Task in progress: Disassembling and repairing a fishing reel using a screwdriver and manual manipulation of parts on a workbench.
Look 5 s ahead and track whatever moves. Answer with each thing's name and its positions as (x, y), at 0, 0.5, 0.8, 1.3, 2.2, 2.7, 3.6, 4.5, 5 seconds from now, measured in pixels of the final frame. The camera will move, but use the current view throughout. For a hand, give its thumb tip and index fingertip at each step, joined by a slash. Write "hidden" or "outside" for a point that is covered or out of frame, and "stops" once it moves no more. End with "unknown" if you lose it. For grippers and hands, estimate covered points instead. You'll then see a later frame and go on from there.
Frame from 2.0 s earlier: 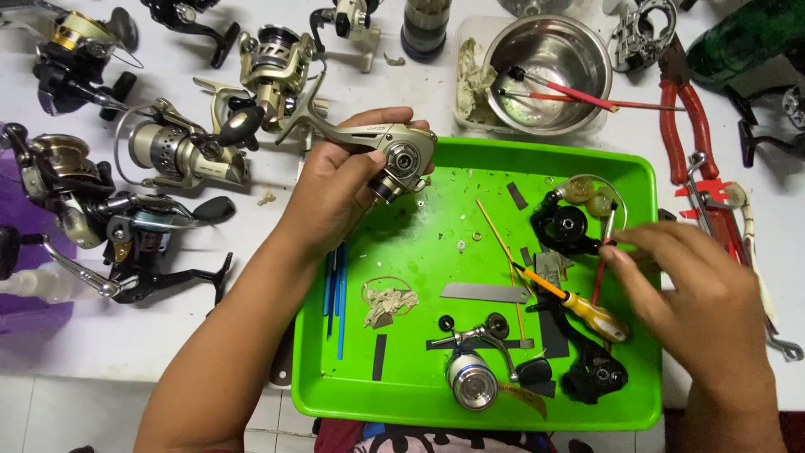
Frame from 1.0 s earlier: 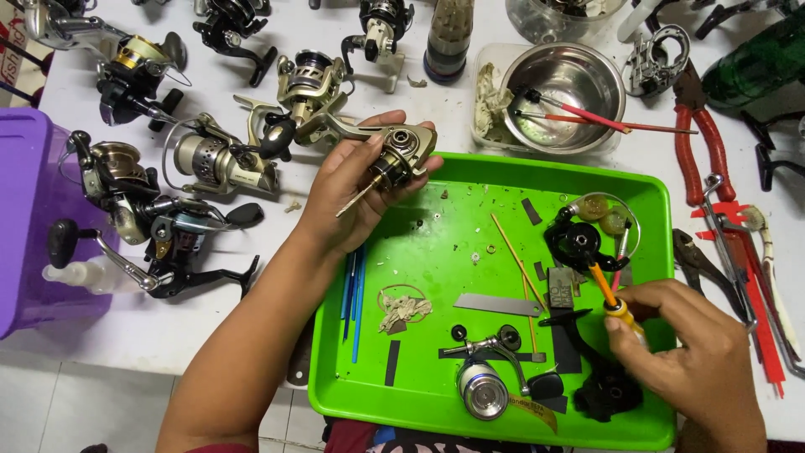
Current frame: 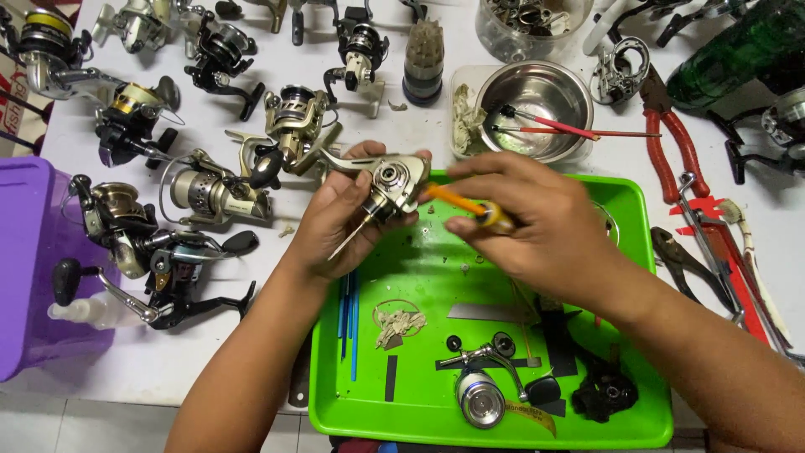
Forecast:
champagne-silver fishing reel body: (390, 181) (397, 194) (398, 194) (399, 196) (404, 198) (402, 193) (406, 185) (408, 205) (394, 215)
yellow and orange screwdriver: (485, 214) (449, 220) (448, 220) (449, 226) (456, 221) (454, 214) (465, 202) (542, 254) (492, 258)
left hand: (366, 177)/(381, 153) (372, 194)/(396, 166) (375, 187)/(398, 168) (379, 186)/(400, 170) (391, 190)/(404, 172) (394, 193)/(413, 163) (389, 200)/(420, 153) (426, 233)/(433, 160) (434, 227)/(437, 191)
right hand: (451, 227)/(442, 185) (423, 233)/(427, 219) (423, 231)/(425, 217) (432, 230)/(425, 215) (432, 229)/(432, 210) (427, 228)/(431, 210) (434, 215)/(436, 199) (556, 283)/(549, 236) (507, 285)/(497, 246)

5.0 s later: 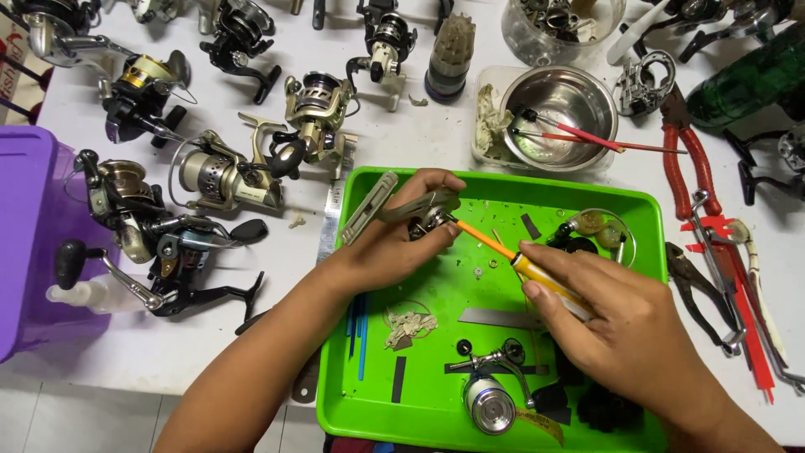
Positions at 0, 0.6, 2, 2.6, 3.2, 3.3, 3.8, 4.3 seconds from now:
champagne-silver fishing reel body: (415, 210) (412, 220) (426, 239) stops
right hand: (532, 290)/(525, 250) (522, 287)/(516, 248) (517, 272)/(517, 256) (522, 266)/(520, 250) (519, 270)/(526, 247) stops

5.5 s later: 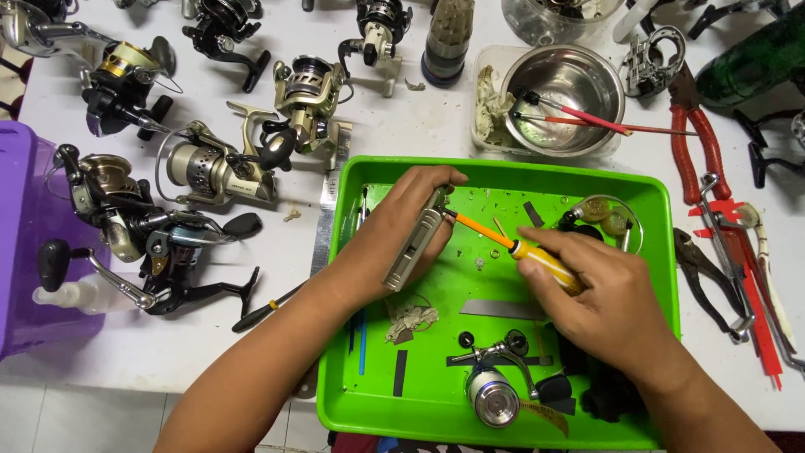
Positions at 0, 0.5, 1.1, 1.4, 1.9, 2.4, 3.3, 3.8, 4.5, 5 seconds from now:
yellow and orange screwdriver: (519, 249) (518, 246) (521, 246) (522, 247) (522, 248) (524, 248) (525, 245) (525, 243) (522, 243) (542, 235)
right hand: (524, 269)/(520, 234) (528, 260)/(522, 244) (525, 264)/(527, 241) (528, 264)/(525, 240) (532, 262)/(525, 246) (534, 261)/(532, 246) (534, 260)/(530, 241) (534, 261)/(531, 237) (529, 264)/(526, 231) (550, 255)/(546, 230)

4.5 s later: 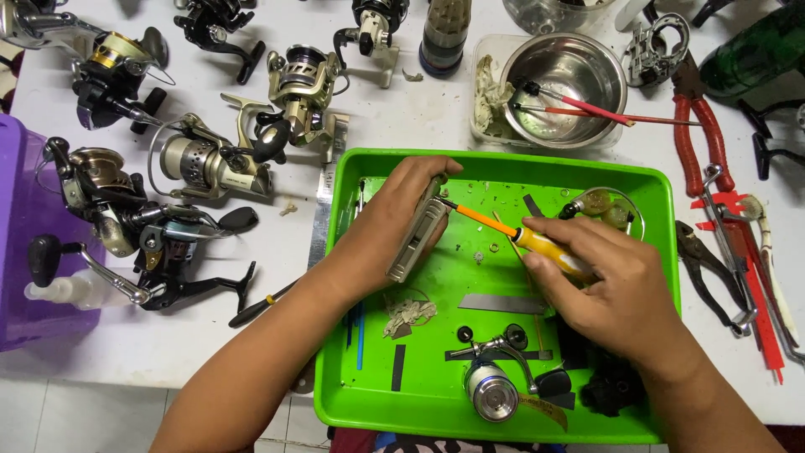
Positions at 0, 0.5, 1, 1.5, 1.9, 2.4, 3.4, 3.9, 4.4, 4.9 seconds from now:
champagne-silver fishing reel body: (425, 221) (422, 218) (402, 199) (411, 206) (415, 211) (421, 219) (423, 225) (418, 219) stops
yellow and orange screwdriver: (521, 237) (541, 229) (528, 239) (505, 252) (503, 251) (505, 255) stops
right hand: (528, 258)/(525, 224) (549, 249)/(546, 223) (533, 259)/(535, 232) (513, 275)/(510, 244) (512, 277)/(509, 243) (509, 274)/(502, 244) (507, 273)/(502, 261) (497, 279)/(502, 240) (505, 265)/(511, 251) (506, 268)/(510, 254)

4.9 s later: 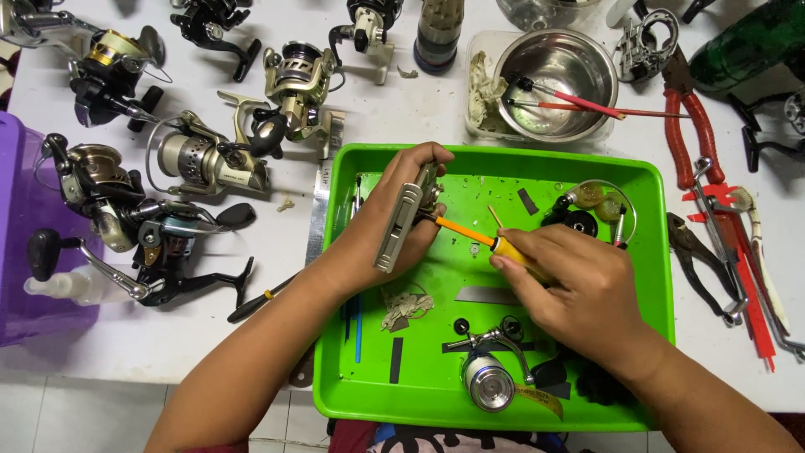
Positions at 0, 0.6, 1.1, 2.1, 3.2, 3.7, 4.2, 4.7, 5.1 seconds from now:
right hand: (499, 256)/(503, 243) (501, 257)/(505, 241) (505, 260)/(505, 250) (506, 260)/(503, 240) (509, 249)/(505, 236) (506, 257)/(508, 239) (508, 259)/(506, 228) (508, 262)/(519, 217) (512, 261)/(526, 217)

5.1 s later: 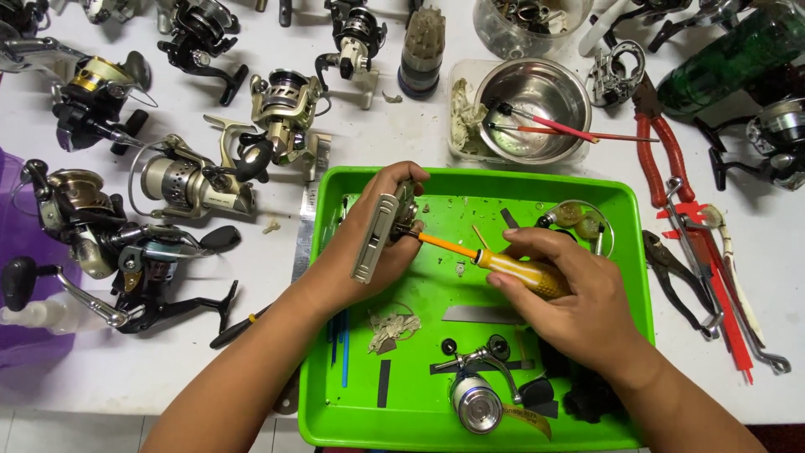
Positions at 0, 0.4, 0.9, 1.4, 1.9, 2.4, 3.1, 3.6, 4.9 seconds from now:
champagne-silver fishing reel body: (389, 221) (390, 222) (391, 223) (391, 222) (392, 221) (390, 220) (389, 221) (387, 222) (401, 234)
yellow and orange screwdriver: (483, 259) (484, 259) (485, 258) (484, 260) (485, 259) (483, 260) (484, 261) (527, 253) (514, 223)
left hand: (404, 234)/(426, 179) (410, 231)/(426, 178) (411, 233)/(426, 179) (406, 235)/(427, 181) (405, 237)/(426, 180) (408, 234)/(427, 181) (412, 230)/(425, 179) (414, 226)/(423, 178) (424, 240)/(432, 175)
right hand: (496, 282)/(508, 240) (503, 277)/(508, 242) (500, 273)/(495, 255) (492, 282)/(487, 256) (496, 281)/(497, 236) (496, 287)/(497, 230) (497, 282)/(490, 251) (533, 273)/(522, 244) (480, 237)/(471, 221)

